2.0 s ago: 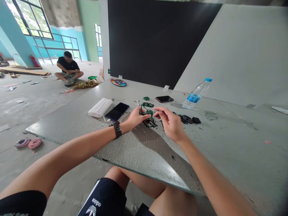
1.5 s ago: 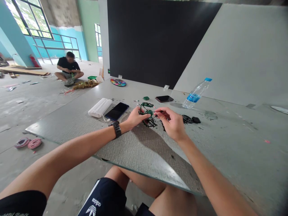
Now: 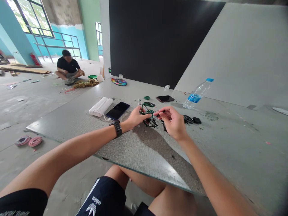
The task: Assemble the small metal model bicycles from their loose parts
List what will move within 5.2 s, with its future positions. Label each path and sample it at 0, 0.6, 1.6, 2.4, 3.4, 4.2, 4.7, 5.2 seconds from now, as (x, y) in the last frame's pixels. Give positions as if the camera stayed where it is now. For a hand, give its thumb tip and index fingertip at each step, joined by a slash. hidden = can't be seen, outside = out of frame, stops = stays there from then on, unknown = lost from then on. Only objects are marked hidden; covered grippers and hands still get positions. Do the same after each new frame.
green model bicycle: (148, 114) (148, 113) (149, 105) (150, 107) (142, 106) stops
small black screwdriver: (159, 113) (161, 113) (164, 116) (165, 118) (171, 111) hidden hidden hidden
left hand: (152, 114)/(144, 112) (151, 114)/(144, 112) (152, 110)/(146, 105) (153, 111)/(149, 108) (149, 108)/(145, 106) stops
right hand: (160, 112)/(158, 111) (157, 114)/(161, 116) (154, 116)/(158, 115) (157, 115)/(161, 119) (169, 109)/(163, 108) (163, 118)/(157, 119) (164, 119)/(162, 119) (174, 120)/(173, 121)

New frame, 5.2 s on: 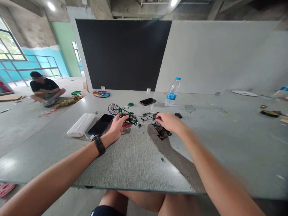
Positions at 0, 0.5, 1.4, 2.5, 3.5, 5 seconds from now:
right hand: (157, 120)/(157, 122) (156, 125)/(156, 124) (164, 126)/(159, 122) (166, 123)/(170, 124) (142, 128)/(142, 127) (142, 130)/(138, 132)

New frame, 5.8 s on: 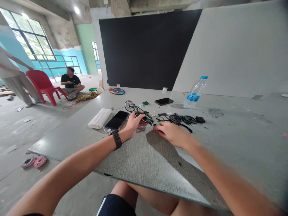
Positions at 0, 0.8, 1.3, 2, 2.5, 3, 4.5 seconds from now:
right hand: (158, 130)/(154, 132) (155, 127)/(153, 129) (158, 121)/(155, 121) (155, 114)/(153, 114) (155, 117)/(152, 117) (155, 117)/(152, 117) (153, 118)/(151, 119)

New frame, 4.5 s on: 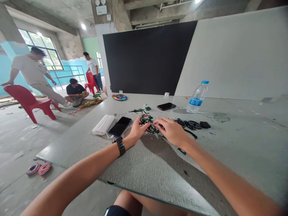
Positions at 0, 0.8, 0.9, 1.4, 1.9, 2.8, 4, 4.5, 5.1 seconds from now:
right hand: (156, 124)/(154, 125) (154, 126)/(153, 127) (154, 126)/(154, 128) (155, 126)/(153, 127) (155, 126)/(153, 127) (157, 123)/(154, 119) (159, 118)/(155, 115) (158, 119)/(158, 117) (156, 120)/(159, 120)

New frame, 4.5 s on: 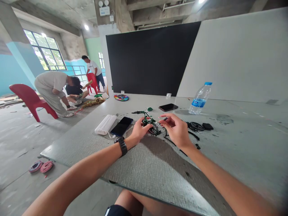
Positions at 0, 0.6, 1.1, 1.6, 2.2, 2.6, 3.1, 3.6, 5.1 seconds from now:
right hand: (160, 120)/(160, 118) (158, 121)/(162, 121) (159, 121)/(159, 121) (162, 119)/(159, 117) (161, 120)/(159, 118) (161, 120)/(160, 121) (160, 121)/(160, 121) (159, 121)/(160, 121) (156, 124)/(154, 124)

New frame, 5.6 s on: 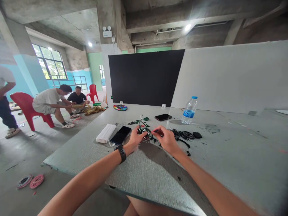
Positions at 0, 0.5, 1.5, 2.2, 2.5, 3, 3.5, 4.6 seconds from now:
green model bicycle: (144, 130) (144, 129) (145, 127) (149, 126) (148, 127) (147, 130) (147, 133) (150, 134)
small black screwdriver: (158, 132) (157, 133) (161, 129) (166, 129) (162, 130) (161, 133) (166, 133) (162, 132)
left hand: (148, 132)/(145, 127) (149, 132)/(145, 126) (149, 131)/(146, 122) (140, 126)/(137, 122) (138, 127)/(138, 125) (136, 127)/(140, 126) (135, 128)/(138, 127) (141, 130)/(142, 130)
right hand: (152, 132)/(153, 133) (152, 132)/(153, 133) (150, 134)/(156, 133) (157, 130)/(166, 132) (157, 132)/(162, 133) (155, 135)/(159, 135) (160, 135)/(164, 136) (160, 133)/(160, 136)

